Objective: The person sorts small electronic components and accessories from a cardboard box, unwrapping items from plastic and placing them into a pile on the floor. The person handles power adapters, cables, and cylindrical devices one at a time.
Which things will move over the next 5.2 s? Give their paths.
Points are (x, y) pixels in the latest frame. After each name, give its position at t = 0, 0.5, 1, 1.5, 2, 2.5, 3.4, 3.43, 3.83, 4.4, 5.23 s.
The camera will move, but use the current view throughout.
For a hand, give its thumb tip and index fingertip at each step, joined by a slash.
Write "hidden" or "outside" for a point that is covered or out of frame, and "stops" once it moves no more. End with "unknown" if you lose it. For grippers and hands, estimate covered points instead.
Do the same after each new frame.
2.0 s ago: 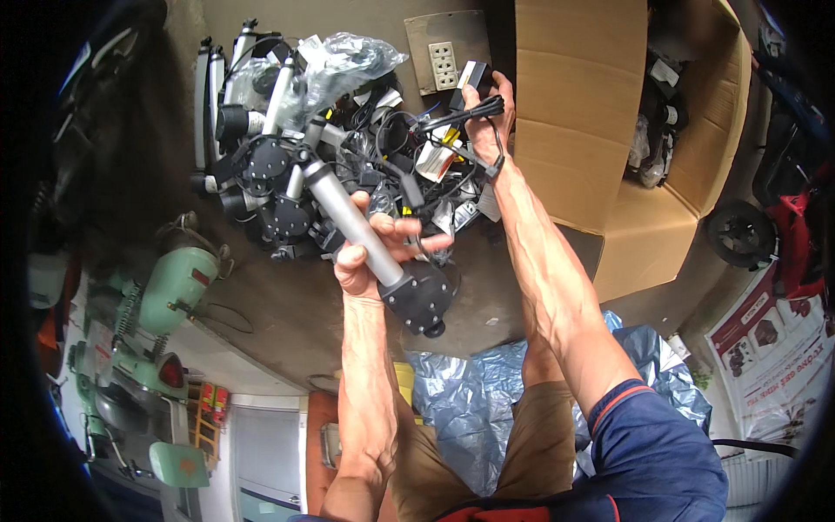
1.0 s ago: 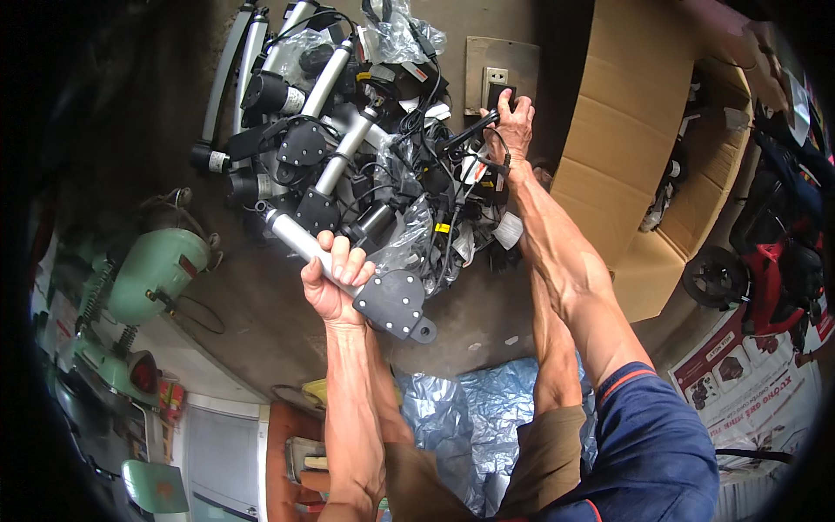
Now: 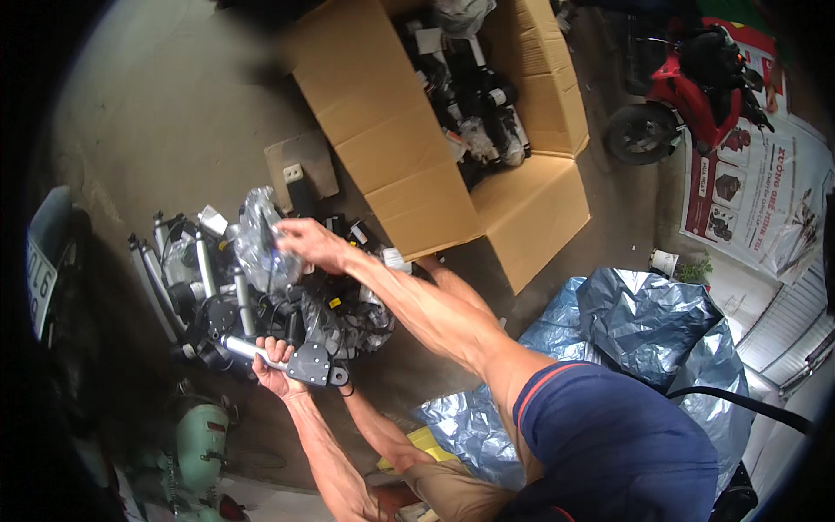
silver linear actuator with black gearbox: (282, 359) (287, 360) (282, 353) (284, 349) (283, 352) (282, 351) (275, 364) (274, 366) (271, 371) (259, 376) (256, 374)
blue-button remote in clear plastic bag: (267, 243) (290, 278) (290, 291) (293, 296) (300, 299) (295, 303) (277, 323) (276, 324) (273, 320) (266, 313) (266, 313)
left hand: (255, 356)/(259, 342) (260, 357)/(264, 346) (254, 354)/(259, 340) (256, 349)/(260, 338) (257, 352)/(261, 338) (257, 352)/(261, 337) (258, 356)/(257, 345) (258, 357)/(258, 347) (263, 359)/(259, 355) (246, 375)/(221, 378) (310, 241)/(304, 217)
right hand: (277, 248)/(272, 246) (310, 278)/(303, 261) (312, 282)/(301, 269) (305, 294)/(303, 278) (311, 296)/(307, 283) (313, 317)/(299, 291) (273, 341)/(274, 330) (272, 341)/(274, 330) (266, 342)/(268, 331) (267, 290)/(268, 282) (306, 199)/(326, 186)

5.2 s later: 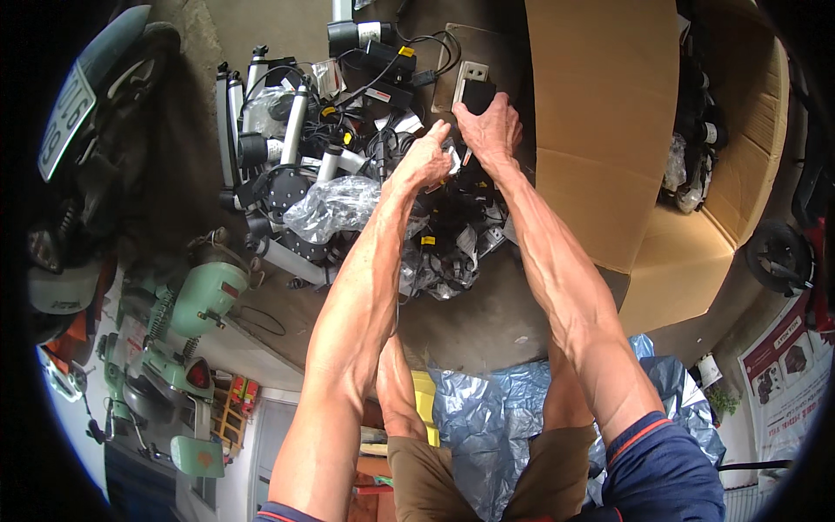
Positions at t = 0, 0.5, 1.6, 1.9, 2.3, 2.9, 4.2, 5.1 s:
black power adapter with tagged cord: (478, 98) (486, 136) hidden hidden hidden hidden hidden hidden
silver linear actuator with labeled black motor: (350, 30) (350, 30) (316, 61) (220, 187) (244, 291) (256, 343) (254, 361) (264, 374)
black power adapter with tagged cord: (388, 60) (388, 60) (433, 110) (489, 181) (486, 154) (495, 109) (465, 108) (476, 111)
blue-button remote in clear plastic bag: hidden hidden outside outside outside outside outside (350, 214)
left hand: (442, 153)/(448, 122) (405, 123)/(408, 117) (313, 46)/(313, 57) (206, 173)/(231, 165) (228, 284)/(234, 273) (236, 336)/(247, 328) (237, 352)/(251, 346) (244, 371)/(256, 364)
right hand: (464, 105)/(495, 103) (472, 152)/(502, 146) (437, 133)/(453, 103) (471, 187)/(484, 159) (477, 150)/(487, 150) (494, 127)/(511, 113) (461, 107)/(484, 86) (355, 262)/(363, 219)

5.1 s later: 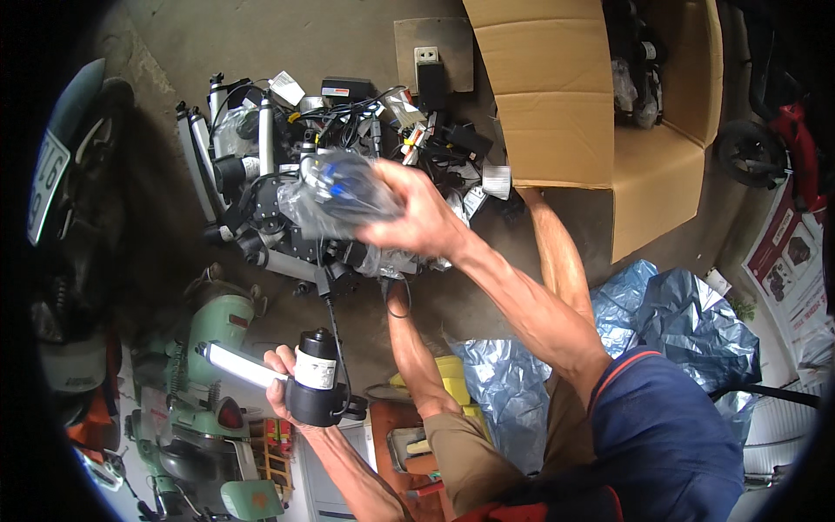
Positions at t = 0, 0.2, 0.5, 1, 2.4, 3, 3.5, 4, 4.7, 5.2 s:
silver linear actuator with labeled black motor: (295, 380) (315, 380) (348, 362) (447, 328) (440, 340) (466, 296) (473, 284) (438, 291) (375, 220) (381, 227)
black power adapter with tagged cord: (431, 82) (431, 82) (431, 82) (431, 82) (431, 82) (431, 82) (431, 82) (431, 82) (436, 75) (428, 62)
blue-button remote in clear plastic bag: (342, 193) (400, 255) (400, 253) (404, 265) (417, 269) (379, 279) (378, 271) (367, 256) (389, 208) (389, 208)
left hand: (275, 383)/(284, 375) (283, 384)/(291, 374) (298, 373)/(305, 365) (367, 353)/(354, 340) (417, 330)/(401, 317) (391, 304)/(385, 290) (386, 299)/(371, 274) (372, 291)/(362, 269) (355, 233)/(349, 236) (349, 233)/(345, 230)
right hand: (360, 230)/(357, 191) (426, 258)/(403, 202) (433, 233)/(403, 207) (418, 255)/(406, 239) (423, 278)/(414, 241) (405, 290)/(382, 267) (402, 280)/(380, 259) (395, 268)/(394, 252) (413, 87)/(447, 69) (407, 77)/(439, 56)

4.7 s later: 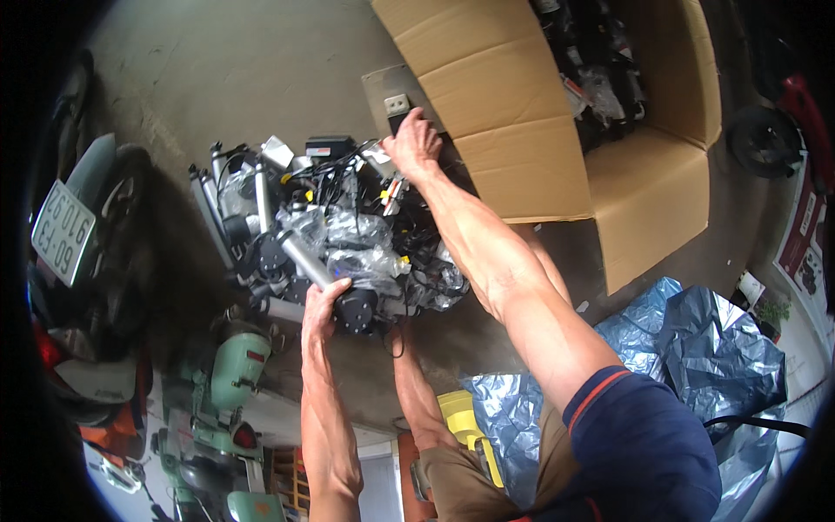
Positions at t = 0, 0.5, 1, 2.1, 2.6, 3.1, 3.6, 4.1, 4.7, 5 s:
black power adapter with tagged cord: (403, 127) (391, 116) (409, 167) hidden hidden hidden hidden hidden hidden hidden
silver linear actuator with black motor: hidden hidden hidden hidden hidden hidden (721, 190) (640, 253) (630, 332) (593, 391)
black power adapter with coiled cable: hidden hidden hidden hidden hidden hidden hidden hidden (629, 274) (584, 291)
left hand: (344, 285)/(342, 287) (339, 285)/(338, 281) (340, 282)/(336, 280) (302, 266)/(280, 258) (472, 239)/(457, 210) (549, 249)/(541, 222) (682, 207)/(661, 187) (623, 213)/(633, 213) (629, 365)/(623, 360) (592, 423)/(572, 403)
right hand: (385, 141)/(415, 118) (375, 134)/(404, 107) (389, 184)/(408, 164) (533, 73)/(555, 53) (521, 70)/(539, 50) (545, 88)/(564, 53) (704, 208)/(734, 189) (639, 305)/(661, 255) (653, 355)/(647, 325) (606, 256)/(573, 251)

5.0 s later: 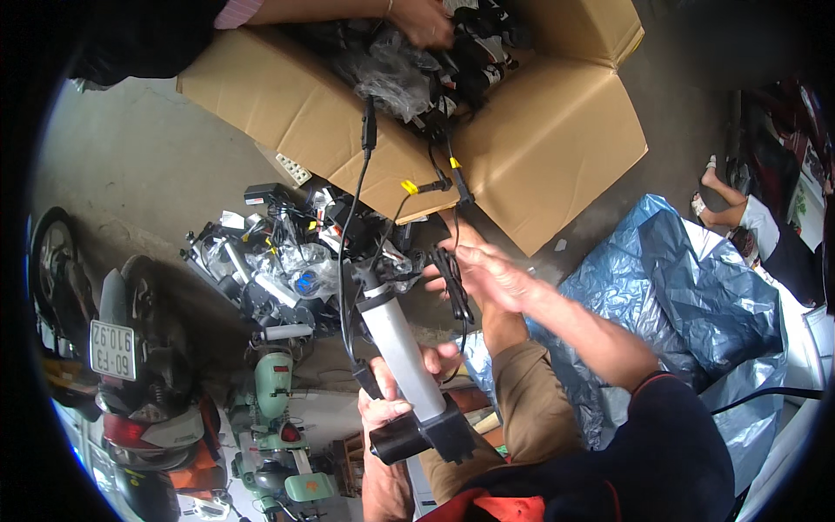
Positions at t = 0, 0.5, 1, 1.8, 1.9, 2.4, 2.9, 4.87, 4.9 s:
silver linear actuator with black motor: (415, 385) (397, 363) (383, 472) hidden hidden hidden hidden (398, 456) (395, 456)
black power adapter with coiled cable: (451, 283) (496, 274) (609, 227) (643, 167) (644, 164) (669, 154) (583, 140) hidden hidden
blue-button remote in clear plastic bag: (389, 76) (389, 76) (405, 127) (351, 383) (362, 380) (383, 320) (353, 335) (355, 308) (355, 308)
black power adapter with tagged cord: hidden hidden hidden (468, 157) (468, 157) (468, 157) (468, 157) (273, 206) (272, 207)
left hand: (410, 410)/(393, 394) (398, 379)/(383, 364) (375, 496)/(379, 494) (356, 500)/(362, 491) (355, 497)/(361, 488) (359, 483)/(366, 470) (356, 487)/(362, 469) (402, 466)/(398, 464) (399, 465)/(395, 463)
right hand: (459, 250)/(445, 244) (478, 270)/(473, 242) (604, 204)/(584, 202) (664, 152)/(625, 130) (665, 153)/(630, 134) (683, 136)/(656, 128) (580, 134)/(580, 121) (305, 178)/(306, 150) (305, 178)/(304, 150)

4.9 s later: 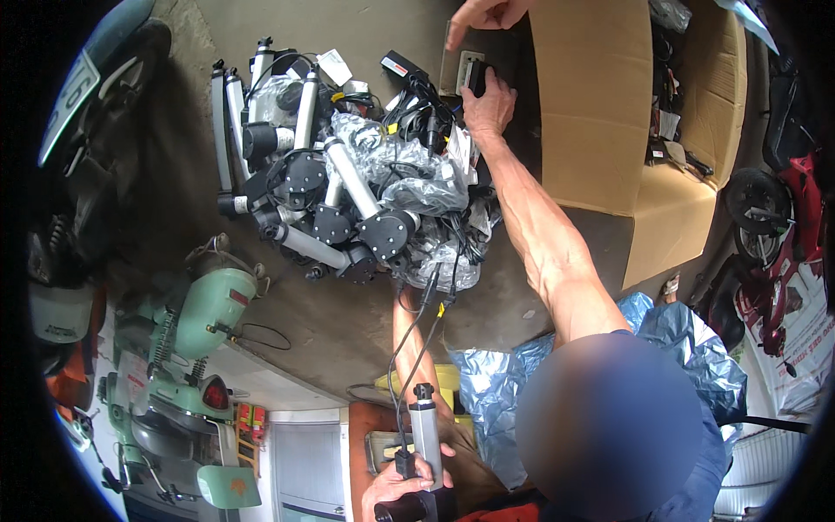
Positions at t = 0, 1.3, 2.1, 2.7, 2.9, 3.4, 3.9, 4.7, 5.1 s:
silver linear actuator with black motor: (425, 470) (401, 355) (428, 448) (467, 493) (478, 502) (467, 488) (465, 470) (463, 447) (456, 349)
blue-button remote in clear plastic bag: (440, 258) (440, 258) (440, 258) (456, 251) (459, 266) (448, 285) (464, 284) (434, 283) (427, 284)
left hand: (428, 484)/(426, 480) (376, 334)/(375, 327) (403, 448)/(408, 445) (454, 498)/(457, 495) (475, 516)/(474, 516) (478, 495)/(475, 493) (476, 474)/(474, 470) (467, 451)/(464, 444) (445, 341)/(416, 298)
right hand: (463, 89)/(489, 66) (464, 143)/(471, 122) (480, 250)/(483, 245) (480, 233)/(470, 236) (477, 230)/(463, 235) (469, 267)/(462, 242) (487, 261)/(473, 248) (458, 284)/(440, 263) (452, 291)/(434, 271)

